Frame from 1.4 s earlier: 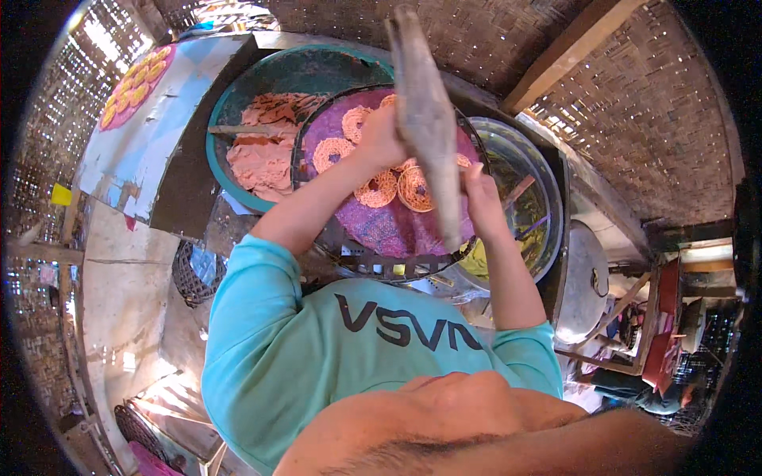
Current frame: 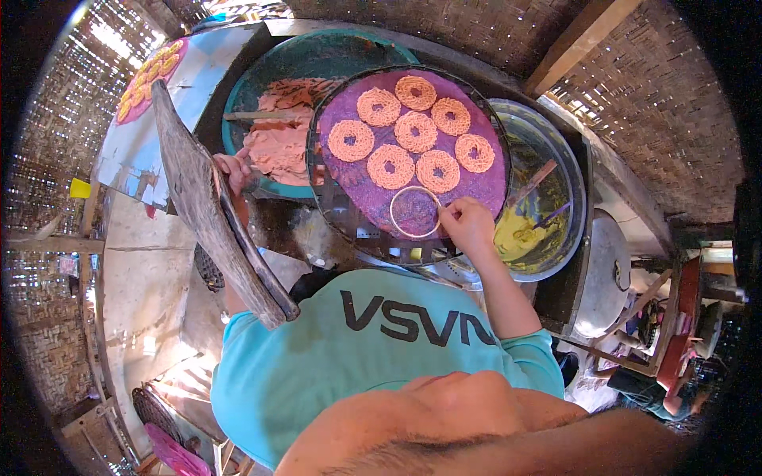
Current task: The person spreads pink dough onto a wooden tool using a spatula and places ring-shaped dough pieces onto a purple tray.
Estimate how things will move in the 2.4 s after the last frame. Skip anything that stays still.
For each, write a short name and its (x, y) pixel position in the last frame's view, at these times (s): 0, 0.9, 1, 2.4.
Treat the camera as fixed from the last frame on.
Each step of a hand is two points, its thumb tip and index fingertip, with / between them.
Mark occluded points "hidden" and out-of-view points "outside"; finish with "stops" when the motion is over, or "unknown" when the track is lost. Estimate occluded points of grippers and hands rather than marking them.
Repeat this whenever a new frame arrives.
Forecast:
wooden press plunger with crossbar handle: (198, 193) (444, 225) (476, 306) (166, 82)
metal press cylinder with wooden handles: (236, 226) (439, 185) (439, 168) (121, 113)
left hand: (228, 177)/(219, 170) (411, 156)/(410, 141) (397, 174)/(400, 158) (114, 111)/(131, 88)
right hand: (441, 212)/(450, 218) (433, 188)/(465, 134) (426, 219)/(440, 194) (273, 103)/(284, 107)

